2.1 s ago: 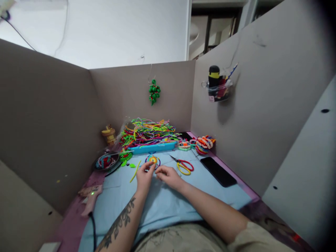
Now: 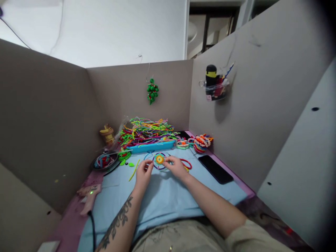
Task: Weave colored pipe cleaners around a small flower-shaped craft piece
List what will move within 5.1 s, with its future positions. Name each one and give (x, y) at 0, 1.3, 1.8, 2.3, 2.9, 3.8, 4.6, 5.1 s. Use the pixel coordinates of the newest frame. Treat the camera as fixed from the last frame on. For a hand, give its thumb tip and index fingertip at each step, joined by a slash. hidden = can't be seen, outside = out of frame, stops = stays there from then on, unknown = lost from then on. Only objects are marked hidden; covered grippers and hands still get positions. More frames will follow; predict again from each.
yellow flower-shaped pipe cleaner craft: (160, 160) (161, 159) (158, 161) (151, 160) (142, 157) (153, 156) (153, 153) (147, 153)
pale mint pipe cleaner: (158, 167) (160, 169) (158, 168) (160, 164) (158, 157) (158, 158) (150, 160) (143, 173)
left hand: (154, 164)/(152, 161) (157, 166)/(158, 168) (158, 169)/(159, 165) (152, 164)/(151, 161) (145, 158)/(142, 155) (154, 160)/(154, 157) (149, 157)/(153, 155) (148, 158)/(147, 151)
right hand: (164, 163)/(163, 164) (164, 163)/(164, 164) (161, 166)/(162, 169) (163, 164)/(161, 163) (168, 160)/(166, 161) (158, 157)/(160, 155) (152, 165)/(148, 162) (144, 187)/(140, 189)

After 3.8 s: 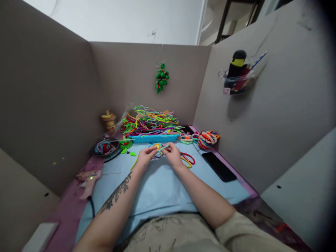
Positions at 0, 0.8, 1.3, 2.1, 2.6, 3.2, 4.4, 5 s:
yellow flower-shaped pipe cleaner craft: (158, 147) (157, 143) (151, 143) (156, 144) stops
pale mint pipe cleaner: (162, 149) (154, 151) (147, 163) (157, 154) (158, 154) (159, 150) stops
left hand: (158, 151)/(157, 148) (154, 147)/(157, 146) (152, 148)/(150, 141) (156, 151)/(154, 143) (157, 151)/(156, 144) stops
right hand: (163, 148)/(165, 146) (156, 156)/(152, 152) (148, 177)/(143, 178) (160, 151)/(159, 151) (161, 150)/(159, 151) (164, 148)/(161, 148) stops

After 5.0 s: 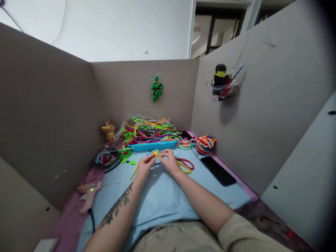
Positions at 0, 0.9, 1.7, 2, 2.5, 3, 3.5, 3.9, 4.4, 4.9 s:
yellow flower-shaped pipe cleaner craft: (155, 154) (147, 152) (157, 154) (157, 155) (158, 156) (158, 156) (156, 154) (155, 154) (156, 155) (157, 156)
pale mint pipe cleaner: (159, 157) (158, 144) (160, 147) (160, 148) (163, 147) (164, 148) (159, 149) (166, 149) (163, 148) (160, 155)
left hand: (156, 159)/(155, 154) (149, 155)/(147, 152) (157, 160)/(157, 158) (156, 160)/(156, 159) (156, 161)/(156, 160) (157, 161)/(157, 158) (156, 160)/(156, 153) (155, 159)/(153, 152) (154, 159)/(155, 154) (158, 161)/(157, 157)
right hand: (160, 155)/(159, 156) (160, 160)/(158, 152) (159, 157)/(163, 160) (162, 155)/(163, 155) (163, 155)/(164, 155) (163, 154)/(166, 159) (161, 154)/(162, 158) (160, 157)/(162, 154) (158, 161)/(158, 160) (160, 158)/(160, 159)

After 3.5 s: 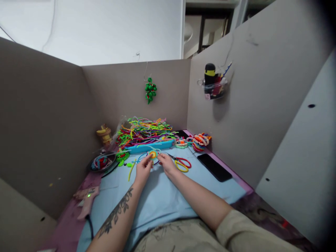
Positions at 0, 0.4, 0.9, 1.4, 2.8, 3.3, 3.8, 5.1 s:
yellow flower-shaped pipe cleaner craft: (153, 155) (152, 155) (153, 157) (153, 157) (145, 153) (147, 155) (152, 156) (149, 155)
pale mint pipe cleaner: (155, 150) (163, 150) (159, 149) (157, 156) (157, 152) (157, 151) (159, 156) (152, 160)
left hand: (153, 161)/(152, 154) (152, 160)/(150, 153) (151, 160)/(152, 156) (155, 162)/(154, 158) (146, 157)/(144, 153) (149, 160)/(146, 155) (153, 162)/(151, 157) (150, 160)/(149, 157)
right hand: (158, 155)/(159, 159) (156, 158)/(159, 155) (155, 162)/(155, 161) (157, 159)/(157, 160) (164, 156)/(161, 155) (163, 153)/(162, 152) (159, 158)/(158, 155) (154, 165)/(151, 164)

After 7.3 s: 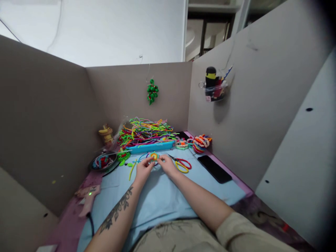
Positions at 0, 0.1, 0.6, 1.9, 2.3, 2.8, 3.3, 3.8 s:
yellow flower-shaped pipe cleaner craft: (154, 157) (151, 155) (140, 154) (152, 155) (154, 156) (155, 157) (156, 159) (157, 155)
pale mint pipe cleaner: (158, 162) (156, 160) (152, 162) (161, 160) (160, 156) (162, 151) (158, 150) (161, 153)
left hand: (155, 162)/(154, 158) (152, 160)/(151, 156) (142, 157)/(140, 155) (152, 160)/(151, 154) (155, 162)/(154, 158) (156, 163)/(154, 159) (156, 166)/(154, 162) (155, 164)/(152, 160)

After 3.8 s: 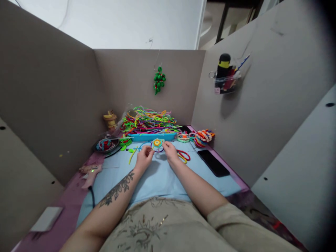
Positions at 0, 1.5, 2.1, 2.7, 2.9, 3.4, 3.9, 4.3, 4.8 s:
yellow flower-shaped pipe cleaner craft: (157, 143) (153, 145) (151, 145) (149, 143) (148, 142) (151, 145) (150, 144) stops
pale mint pipe cleaner: (161, 141) (157, 148) (155, 148) (157, 144) (157, 143) (156, 146) (152, 150) stops
left hand: (154, 151)/(152, 147) (154, 152)/(153, 147) (152, 150)/(151, 147) (148, 147)/(147, 143) stops
right hand: (163, 143)/(163, 148) (156, 148)/(158, 153) (156, 147)/(157, 152) (161, 147)/(160, 145) (163, 145)/(161, 145) (158, 147)/(159, 147) (153, 153)/(153, 150) (148, 159)/(149, 150) (154, 151)/(152, 151)

